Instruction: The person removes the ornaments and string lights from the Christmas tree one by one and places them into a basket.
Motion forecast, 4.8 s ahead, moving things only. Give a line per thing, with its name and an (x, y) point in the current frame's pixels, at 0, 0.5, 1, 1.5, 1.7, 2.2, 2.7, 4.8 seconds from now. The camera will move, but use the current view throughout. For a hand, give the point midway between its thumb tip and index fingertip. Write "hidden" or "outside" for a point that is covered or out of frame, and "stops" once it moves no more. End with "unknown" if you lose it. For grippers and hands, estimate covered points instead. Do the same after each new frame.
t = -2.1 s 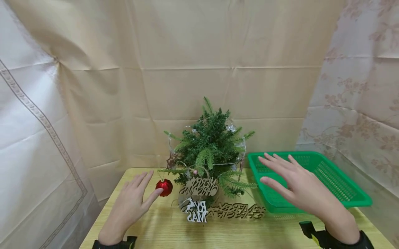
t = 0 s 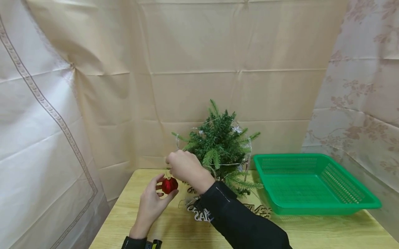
red ball ornament: (170, 185) (161, 180) (156, 176) (162, 176) (170, 178) (218, 167) (265, 156) hidden
left hand: (172, 183) (164, 179) (158, 176) (164, 176) (172, 178) (199, 191) (256, 217) (286, 210)
right hand: (170, 169) (169, 172) (163, 164) (165, 157) (172, 156) (214, 140) (264, 132) unknown

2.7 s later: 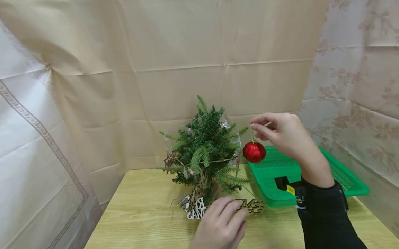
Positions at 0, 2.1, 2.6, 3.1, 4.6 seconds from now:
red ball ornament: (254, 151) hidden hidden (303, 166) (303, 166)
left hand: (247, 214) (278, 203) (278, 202) (278, 187) (240, 158)

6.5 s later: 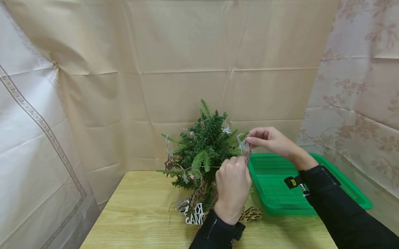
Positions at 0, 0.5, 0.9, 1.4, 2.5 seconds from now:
pink glitter star ornament: (247, 155) (250, 152) (251, 152) (254, 155) (256, 158)
left hand: (245, 161) (246, 158) (247, 158) (251, 159) (254, 164)
right hand: (248, 142) (251, 134) (256, 134) (262, 138) (262, 145)

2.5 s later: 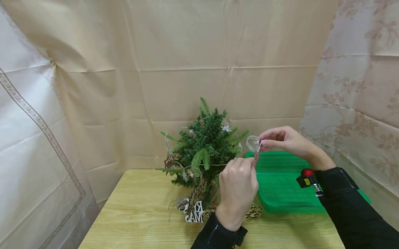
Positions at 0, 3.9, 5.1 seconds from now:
pink glitter star ornament: (256, 156) (311, 193) (311, 193)
left hand: (254, 162) (288, 207) (227, 187)

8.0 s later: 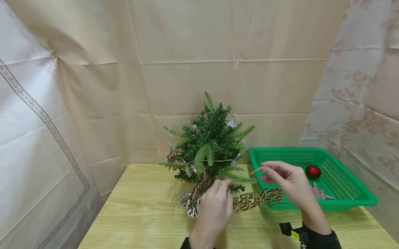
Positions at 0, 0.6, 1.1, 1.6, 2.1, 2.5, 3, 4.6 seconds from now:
large wooden Merry Christmas sign: (256, 199) (265, 200) (267, 203) (267, 202) (265, 195) (265, 195) (266, 195) hidden
left hand: (231, 186) (245, 198) (251, 216) (251, 214) (249, 210) (248, 210) (250, 208) (278, 207)
right hand: (264, 168) (269, 166) (269, 165) (270, 169) (282, 173) stops

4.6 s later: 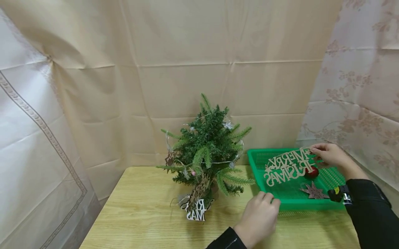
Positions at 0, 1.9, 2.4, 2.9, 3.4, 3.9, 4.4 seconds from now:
left hand: (277, 207) (277, 204) (289, 204) (220, 184) (197, 189) (198, 196) (195, 196)

